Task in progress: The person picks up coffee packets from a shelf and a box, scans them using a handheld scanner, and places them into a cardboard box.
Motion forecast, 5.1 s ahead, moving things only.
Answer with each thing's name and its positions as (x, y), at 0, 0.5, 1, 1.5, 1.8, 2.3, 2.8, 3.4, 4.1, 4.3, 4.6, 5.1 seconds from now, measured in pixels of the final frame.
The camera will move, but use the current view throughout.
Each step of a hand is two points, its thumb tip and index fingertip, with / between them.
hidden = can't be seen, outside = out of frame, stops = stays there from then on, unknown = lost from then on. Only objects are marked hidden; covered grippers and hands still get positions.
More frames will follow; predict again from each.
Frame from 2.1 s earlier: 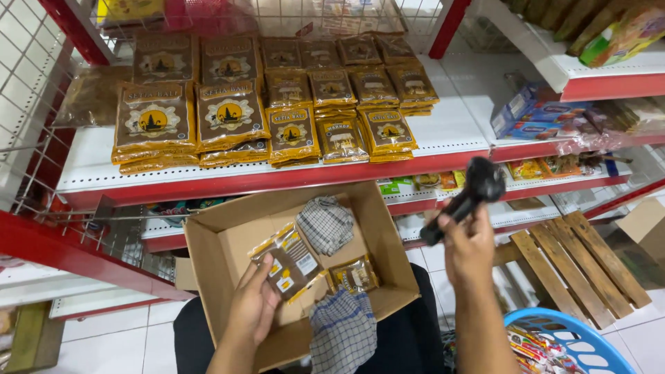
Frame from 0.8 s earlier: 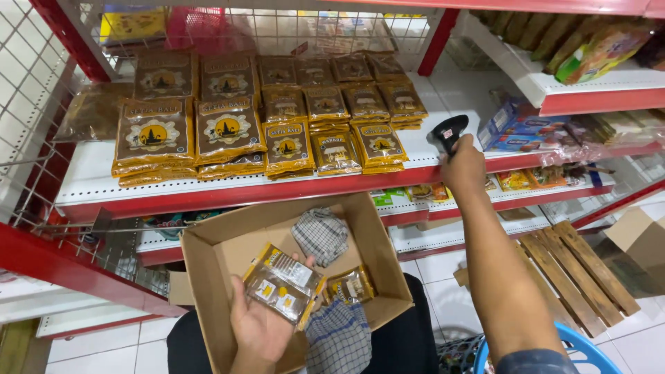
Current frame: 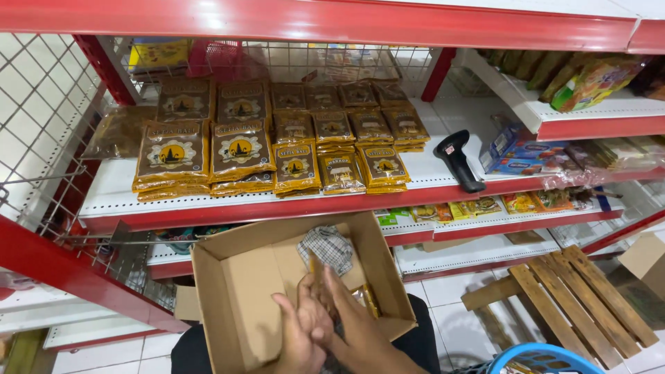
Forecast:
small brown and gold coffee packet: (320, 283) (353, 247) (349, 189) (339, 175) stops
left hand: (274, 298)/(319, 269) (340, 274)/(337, 259) (339, 211)/(331, 204) (329, 205)/(328, 197) (327, 220)/(328, 215) (358, 244)/(356, 241) (352, 251)/(352, 248) (348, 258)/(350, 254) (363, 213)/(356, 196) (361, 205)/(353, 195) (357, 199)/(350, 193) (303, 200)/(299, 169)
right hand: (313, 328)/(324, 272) (366, 259)/(375, 233) (357, 214)/(363, 193) (356, 205)/(350, 187) (371, 198)/(373, 178) (384, 202)/(375, 173) (383, 198)/(376, 171) (382, 188)/(373, 165) (385, 191)/(383, 169) (386, 191)/(383, 170) (386, 189)/(383, 170) (402, 206)/(410, 183)

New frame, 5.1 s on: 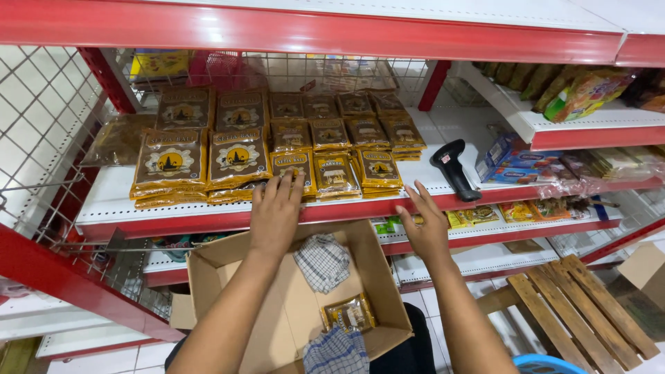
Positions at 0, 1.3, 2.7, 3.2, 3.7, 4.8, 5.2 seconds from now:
small brown and gold coffee packet: (350, 313) (347, 314) (301, 329) (304, 338) (295, 323) (277, 324) (297, 296)
grey and white checkered cloth: (322, 262) (322, 262) (317, 262) (276, 308) (329, 322) (300, 265) (310, 273)
left hand: (300, 203)/(297, 172) (343, 293)/(336, 288) (293, 326)/(300, 312) (286, 326)/(298, 317) (275, 313)/(291, 305) (224, 322)/(281, 308) (275, 320)/(294, 308)
right hand: (398, 210)/(406, 187) (376, 311)/(371, 299) (327, 269)/(342, 256) (316, 315)/(289, 288) (352, 336)/(346, 324) (310, 287)/(318, 272) (319, 306)/(319, 299)

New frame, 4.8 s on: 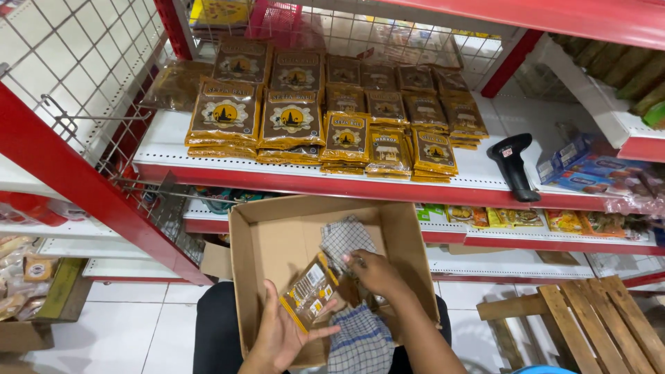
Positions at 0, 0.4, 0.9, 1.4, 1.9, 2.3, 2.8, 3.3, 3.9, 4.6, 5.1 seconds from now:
black handheld barcode scanner: (512, 165) (512, 165) (515, 168) (470, 269) (377, 302) (496, 224) (520, 166) (523, 186) stops
small brown and gold coffee packet: (311, 293) (336, 269) (329, 268) (327, 261) (326, 258) (314, 272) (326, 273) (386, 255) (419, 171) (399, 167) (399, 167)
grey and white checkered cloth: (346, 241) (362, 254) stops
blue-striped checkered cloth: (359, 341) (359, 341) (359, 341) (359, 341) (359, 341) (359, 341) (359, 341) (359, 341) (359, 341) (359, 341) (359, 360)
left hand: (262, 281)/(315, 279) (310, 289)/(327, 281) (317, 281)/(315, 264) (324, 281)/(317, 262) (327, 276)/(319, 254) (324, 280)/(329, 257) (300, 262)/(333, 250) (373, 258)/(368, 243) (388, 203)/(381, 189) (375, 259)/(369, 246) (330, 368)/(350, 345)
right hand: (344, 263)/(353, 250) (355, 284)/(355, 277) (505, 187)/(540, 172) (446, 291)/(456, 266) (369, 328)/(374, 302) (473, 251)/(502, 221) (505, 182)/(519, 178) (399, 270)/(397, 253) (432, 179)/(437, 165) (426, 171)/(442, 156) outside/(358, 344)

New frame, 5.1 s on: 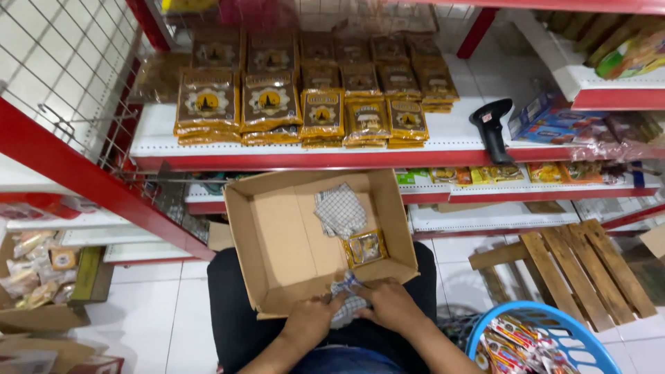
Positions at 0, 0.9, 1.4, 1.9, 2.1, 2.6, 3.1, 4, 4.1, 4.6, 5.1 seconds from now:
small yellow-edged coffee packet: (365, 248) (354, 256) (357, 262) (307, 246) (304, 246) (311, 255) (321, 245) (316, 244) (311, 246) (319, 245) (308, 232)
grey and white checkered cloth: (340, 210) (340, 210) (340, 210) (339, 211) (337, 214) (322, 208) (334, 267) (336, 247) (341, 248) (350, 211) (358, 215)
left hand: (326, 313)/(344, 291) (351, 331)/(343, 300) (336, 286)/(334, 277) (309, 245)/(312, 239) (306, 246)/(309, 241) (297, 249)/(314, 245) (307, 240)/(329, 244) (282, 220)/(340, 225) (295, 223)/(325, 225) (309, 235)/(319, 232) (289, 222)/(302, 219)
right hand: (356, 321)/(350, 289) (361, 243)/(365, 237) (370, 248)/(365, 244) (340, 220)/(344, 223) (349, 212)/(360, 203) (343, 234)/(330, 199) (355, 298)/(327, 280) (351, 255)/(336, 245) (361, 240)/(345, 239) (344, 231)/(346, 219) (487, 142)/(523, 125)

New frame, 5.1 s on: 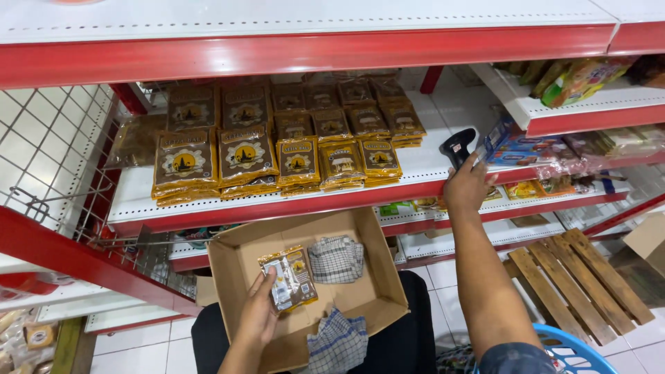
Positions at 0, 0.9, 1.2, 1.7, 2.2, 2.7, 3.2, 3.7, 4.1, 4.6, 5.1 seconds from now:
black handheld barcode scanner: (459, 152) (318, 313) (317, 309) (434, 198) (452, 143) (461, 148) stops
small yellow-edged coffee packet: (289, 278) (277, 263) (282, 264) (286, 266) (325, 252) (366, 235) (415, 161) (385, 148) stops
blue-striped checkered cloth: (337, 343) (337, 343) (337, 343) (337, 343) (337, 343) (337, 343) (337, 343) (337, 343) (355, 334) (358, 352) outside
open brown cardboard box: (304, 288) (304, 288) (304, 288) (304, 288) (304, 288) (304, 288) (304, 288) (304, 288) (304, 288) (317, 286) (336, 314)
left hand: (270, 270)/(283, 265) (255, 262)/(267, 251) (262, 263)/(274, 253) (277, 264)/(287, 247) (306, 247)/(325, 229) (362, 254)/(357, 241) (359, 265)/(361, 259) (349, 276)/(352, 271) (344, 341)/(350, 312) outside/(353, 335) outside
right hand: (453, 169)/(481, 151) (318, 337)/(314, 311) (316, 334)/(314, 315) (420, 220)/(450, 194) (445, 160)/(458, 151) (381, 248)/(386, 231) (428, 171)/(433, 160) (394, 149)/(405, 147) (417, 169)/(423, 178) (394, 265)/(393, 246) (427, 314)/(429, 287)

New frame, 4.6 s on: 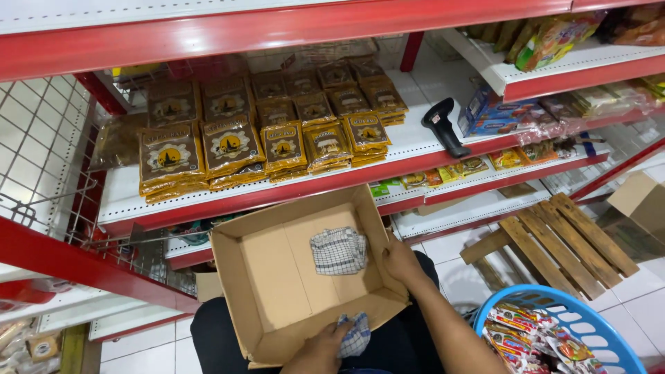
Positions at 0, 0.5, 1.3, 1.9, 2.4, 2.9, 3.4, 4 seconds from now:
grey and white checkered cloth: (339, 251) (339, 251) (389, 283) (253, 323) (306, 312) (413, 319) (425, 338) (379, 354)
blue-striped checkered cloth: (353, 335) outside (383, 297) (202, 358) (271, 337) (392, 341) (403, 356) (370, 346)
open brown cardboard box: (308, 274) (328, 300) (339, 341) (373, 325) (419, 286) (493, 274) (513, 272) (455, 305)
left hand: (335, 362)/(350, 321) outside/(360, 368) (355, 289)/(370, 275) (195, 356)/(200, 335) (265, 315)/(263, 284) (372, 332)/(396, 312) (395, 353)/(410, 320) outside/(364, 303)
right hand: (387, 248)/(384, 230) (420, 292)/(421, 265) (446, 339)/(448, 302) (472, 337)/(469, 305) (531, 304)/(528, 291) (586, 293)/(594, 283) (642, 289)/(652, 277) (557, 262)/(569, 255)

